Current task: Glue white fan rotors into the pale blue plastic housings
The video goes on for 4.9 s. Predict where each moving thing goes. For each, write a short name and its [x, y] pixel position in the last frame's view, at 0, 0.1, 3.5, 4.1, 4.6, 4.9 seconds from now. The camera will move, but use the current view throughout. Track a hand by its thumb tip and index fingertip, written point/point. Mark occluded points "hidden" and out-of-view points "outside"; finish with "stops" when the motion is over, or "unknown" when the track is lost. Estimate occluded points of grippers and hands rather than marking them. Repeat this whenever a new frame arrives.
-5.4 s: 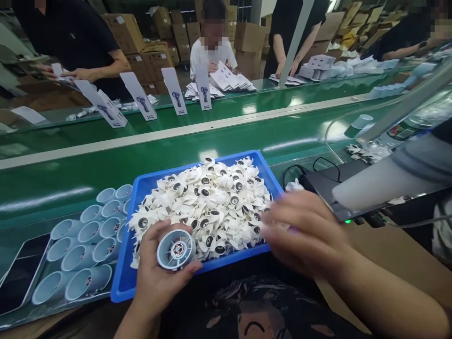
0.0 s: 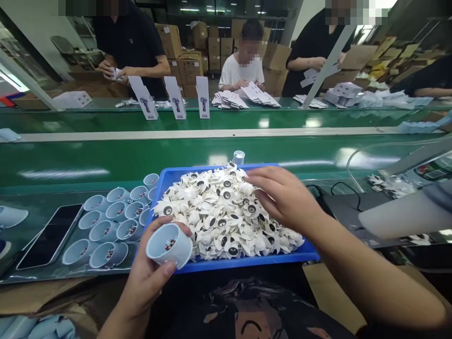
large white glue dispenser: [413, 211] [413, 211] [379, 172] [402, 188] [400, 203] [400, 203]
pale blue plastic housing: [169, 247] [172, 249] [221, 161] stops
pale blue plastic housing: hidden hidden [260, 252] [234, 237] [174, 236] [175, 245]
left hand: [176, 258]/[172, 220] [176, 259]/[175, 221] [301, 269]/[284, 238] [252, 255]/[240, 205] [195, 242]/[179, 214] [192, 254]/[172, 229]
right hand: [244, 192]/[240, 184] [240, 191]/[241, 187] [393, 98]/[313, 112] unknown

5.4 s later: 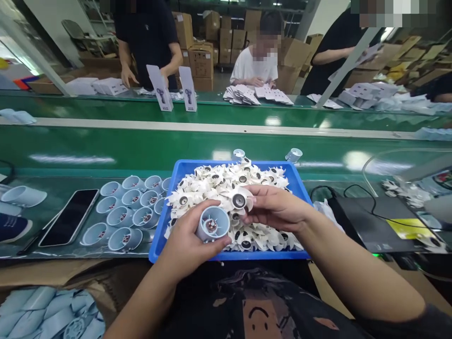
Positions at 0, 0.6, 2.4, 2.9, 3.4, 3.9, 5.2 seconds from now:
large white glue dispenser: [439, 204] [439, 204] [407, 214] outside [416, 178] outside outside
pale blue plastic housing: [213, 224] [220, 227] [241, 146] stops
pale blue plastic housing: hidden hidden [176, 179] [295, 251] [277, 243] [209, 232] [238, 237]
white fan rotor: [239, 201] [224, 220] hidden hidden hidden hidden hidden
left hand: [225, 235]/[217, 208] [228, 225]/[231, 210] [184, 187]/[174, 157] [311, 259]/[306, 242] [280, 255]/[281, 223] [227, 236]/[217, 215] [251, 246]/[246, 221]
right hand: [242, 200]/[235, 205] [219, 229]/[219, 226] outside/[428, 157] unknown

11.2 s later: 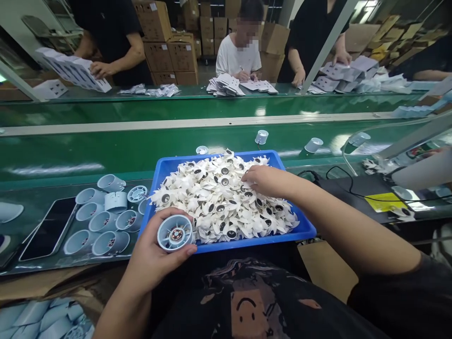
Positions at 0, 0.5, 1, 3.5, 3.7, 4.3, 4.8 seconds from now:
large white glue dispenser: [425, 172] [425, 172] [425, 172] [386, 141] [382, 146] [379, 162] [386, 198]
pale blue plastic housing: [174, 234] [205, 233] [215, 235] [182, 151] stops
pale blue plastic housing: hidden hidden hidden [265, 227] [270, 226] [211, 207] [146, 220]
white fan rotor: hidden [228, 210] [216, 227] hidden hidden hidden hidden
left hand: [194, 244]/[181, 218] [213, 244]/[209, 210] [223, 231]/[221, 216] [281, 238]/[268, 215] [285, 234]/[270, 220] [225, 216]/[213, 188] [167, 215]/[154, 198]
right hand: [245, 188]/[244, 185] [236, 209]/[227, 211] [219, 234]/[214, 231] unknown

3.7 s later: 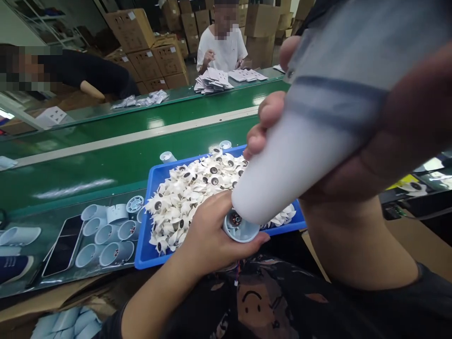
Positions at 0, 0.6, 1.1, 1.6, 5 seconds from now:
large white glue dispenser: [314, 132] [344, 144] [362, 180] hidden hidden
pale blue plastic housing: [241, 226] [195, 211] [135, 231] [133, 239] [148, 164]
left hand: [266, 230]/[248, 217] [212, 217]/[200, 190] [155, 224]/[143, 209] [155, 236]/[139, 225] [264, 229]/[249, 219]

